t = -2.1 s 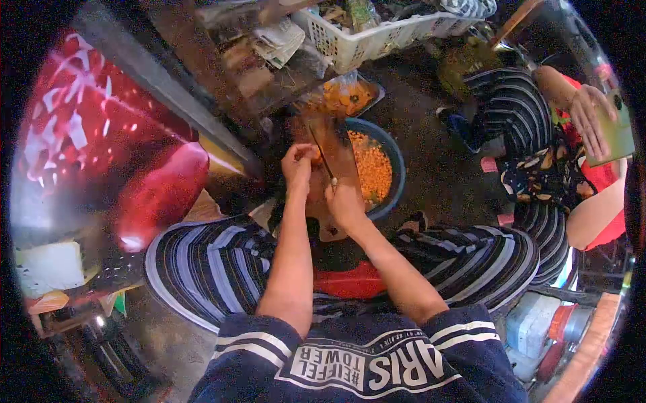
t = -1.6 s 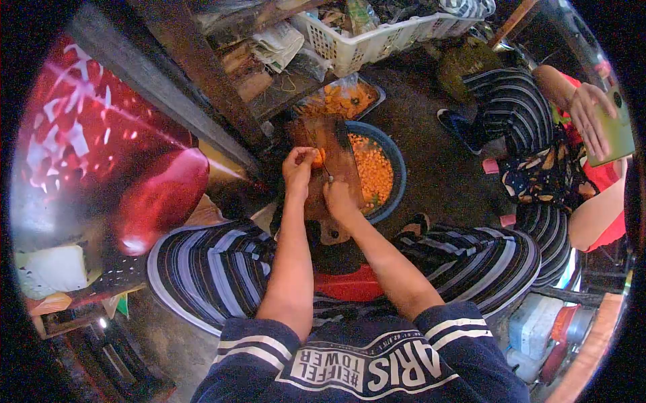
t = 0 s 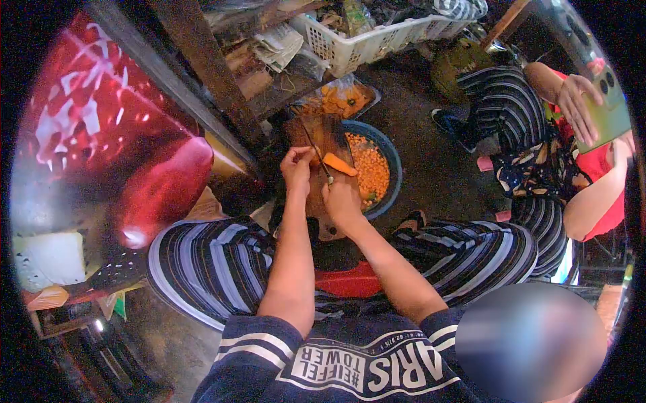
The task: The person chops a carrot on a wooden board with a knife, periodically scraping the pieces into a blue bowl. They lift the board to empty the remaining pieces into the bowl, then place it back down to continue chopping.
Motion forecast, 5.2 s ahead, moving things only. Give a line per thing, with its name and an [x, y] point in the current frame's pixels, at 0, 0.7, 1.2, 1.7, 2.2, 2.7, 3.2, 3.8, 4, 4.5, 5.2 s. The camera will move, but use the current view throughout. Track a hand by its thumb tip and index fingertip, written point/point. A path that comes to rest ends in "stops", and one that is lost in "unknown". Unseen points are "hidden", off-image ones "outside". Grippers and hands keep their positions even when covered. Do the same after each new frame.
dark-bladed kitchen knife: [318, 155] [321, 169] [323, 152] [320, 157] [317, 156] [319, 164] [318, 171] [317, 155] [316, 158] [314, 153] [318, 165]
right hand: [325, 188]/[337, 188] [324, 184]/[332, 181] [332, 182]/[341, 172] [329, 188]/[339, 188] [326, 187]/[337, 187] [323, 187]/[333, 187] [324, 186]/[330, 187] [328, 189]/[339, 177] [326, 189]/[337, 185] [323, 187]/[334, 188] [322, 185]/[326, 183]

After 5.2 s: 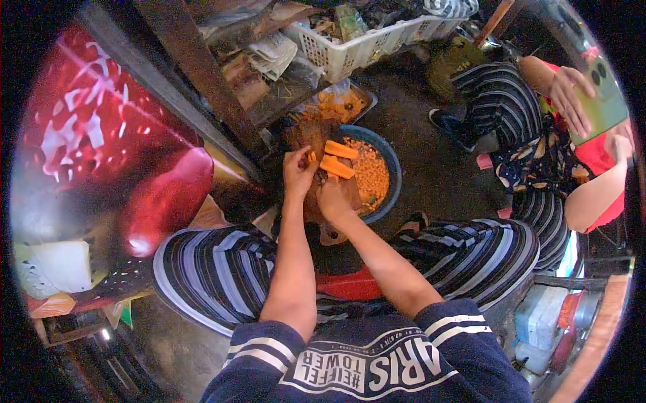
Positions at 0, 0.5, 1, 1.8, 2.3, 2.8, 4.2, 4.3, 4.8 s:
dark-bladed kitchen knife: [317, 170] [318, 178] [381, 165] [393, 160] [393, 154] [383, 155] [376, 156] [371, 158] [366, 166]
peeled carrot chunk: [311, 157] [307, 155] [335, 143] [332, 175] [319, 201] [319, 201] [319, 201] [319, 201] [324, 201]
long carrot slice: [341, 150] [341, 150] [341, 150] [341, 150] [347, 152] [333, 175] [323, 133] [315, 129] [309, 138]
left hand: [316, 161]/[308, 151] [314, 164]/[306, 152] [331, 152]/[329, 141] [325, 179]/[325, 176] [336, 161]/[349, 149] [322, 164]/[336, 158] [325, 142]/[324, 130] [316, 138]/[313, 127] [320, 192]/[321, 172]
right hand: [322, 190]/[326, 188] [321, 197]/[329, 194] [392, 191]/[403, 201] [397, 179]/[404, 189] [397, 174]/[404, 184] [389, 172]/[396, 179] [386, 176]/[395, 186] [383, 179]/[393, 189] [375, 187]/[386, 198]

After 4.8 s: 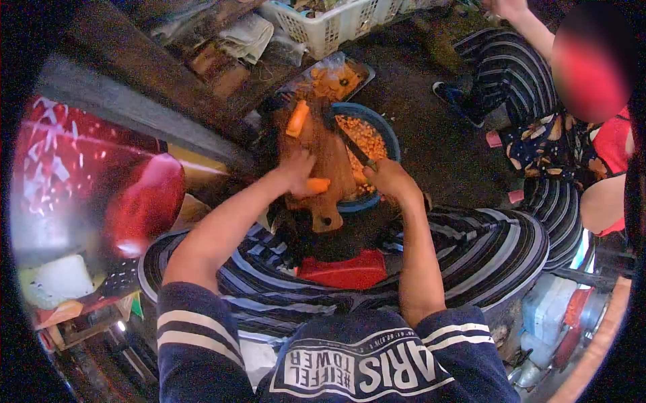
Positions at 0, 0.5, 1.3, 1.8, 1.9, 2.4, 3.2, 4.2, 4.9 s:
dark-bladed kitchen knife: [354, 148] [353, 153] [353, 151] [351, 157] [349, 156] [349, 159] [339, 161] [333, 165] [328, 167]
peeled carrot chunk: [315, 185] [321, 185] [315, 151] [318, 166] [318, 168] [317, 162] stops
left hand: [310, 176]/[312, 155] [308, 192]/[311, 181] [321, 163]/[310, 158] [321, 180]/[316, 139] [313, 181]/[321, 142] [317, 182]/[323, 142] [325, 159]/[302, 140] [304, 156]/[303, 144] [318, 166]/[314, 147]
right hand: [365, 171]/[378, 183] [362, 178]/[373, 188] [358, 183]/[369, 192] [359, 187]/[368, 191] [358, 186]/[368, 191] [355, 185]/[368, 196] [347, 190]/[357, 190] [340, 194]/[348, 192] [337, 192]/[347, 189]

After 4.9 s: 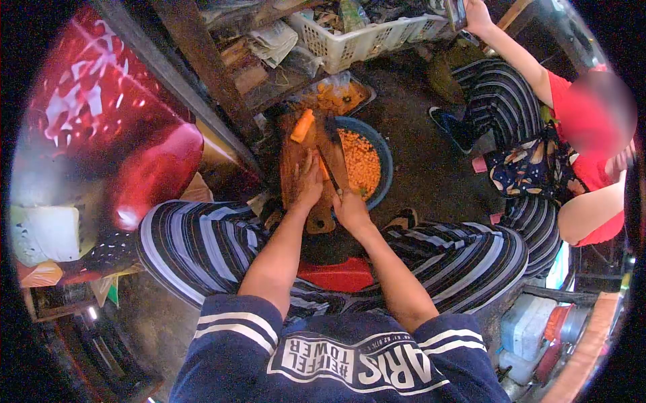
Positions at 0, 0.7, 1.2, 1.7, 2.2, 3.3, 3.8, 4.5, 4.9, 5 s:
dark-bladed kitchen knife: [329, 171] [327, 170] [326, 173] [326, 173] [324, 170] [319, 166] stops
right hand: [335, 195]/[344, 194] [330, 193]/[338, 200] [329, 199]/[337, 199] [329, 198]/[340, 193] [329, 192]/[334, 167] [323, 183]/[332, 190] [323, 186]/[331, 190] [326, 189]/[334, 193] stops

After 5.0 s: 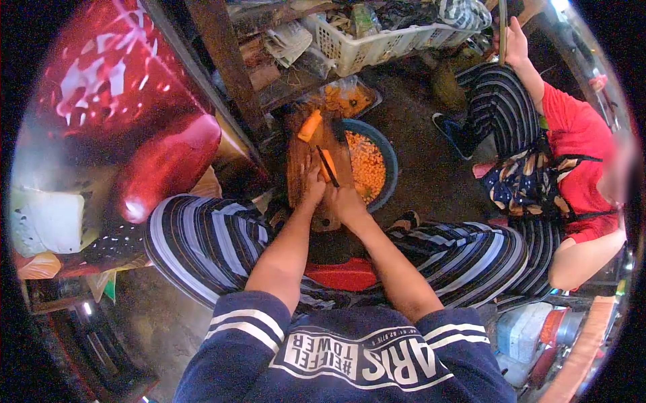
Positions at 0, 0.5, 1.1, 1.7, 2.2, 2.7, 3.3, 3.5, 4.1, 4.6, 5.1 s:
dark-bladed kitchen knife: [327, 167] [324, 169] [337, 161] [355, 159] [351, 159] [345, 159] [348, 157] [344, 159] stops
right hand: [333, 188]/[340, 196] [330, 188]/[337, 191] [341, 180]/[346, 188] [361, 178]/[369, 182] [357, 179]/[365, 182] [352, 181]/[360, 185] [353, 178]/[359, 185] [351, 182]/[358, 185] stops

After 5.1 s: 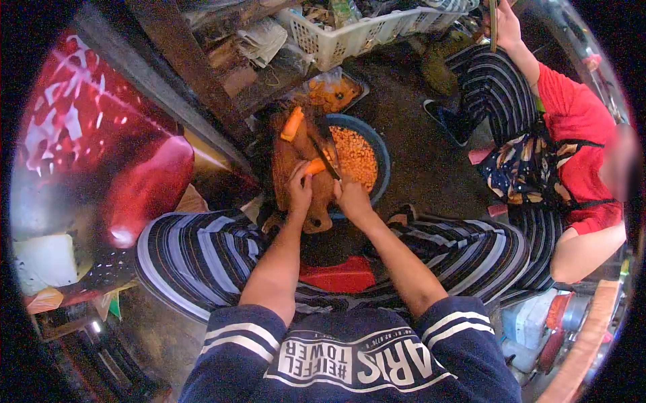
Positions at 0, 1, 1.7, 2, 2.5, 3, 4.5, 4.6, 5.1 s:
dark-bladed kitchen knife: [326, 160] [323, 164] [318, 164] [322, 164] [317, 165] [312, 168] [310, 170] [310, 170] [306, 174]
peeled carrot chunk: [314, 167] [309, 169] [307, 170] [308, 169] [306, 169] [304, 170] [301, 170] stops
right hand: [335, 182]/[343, 184] [335, 185]/[340, 186] [328, 189]/[337, 192] [331, 187]/[340, 190] [327, 188]/[334, 185] [323, 191]/[332, 191] [319, 189]/[326, 188] [320, 193]/[328, 184] [314, 196]/[324, 184]

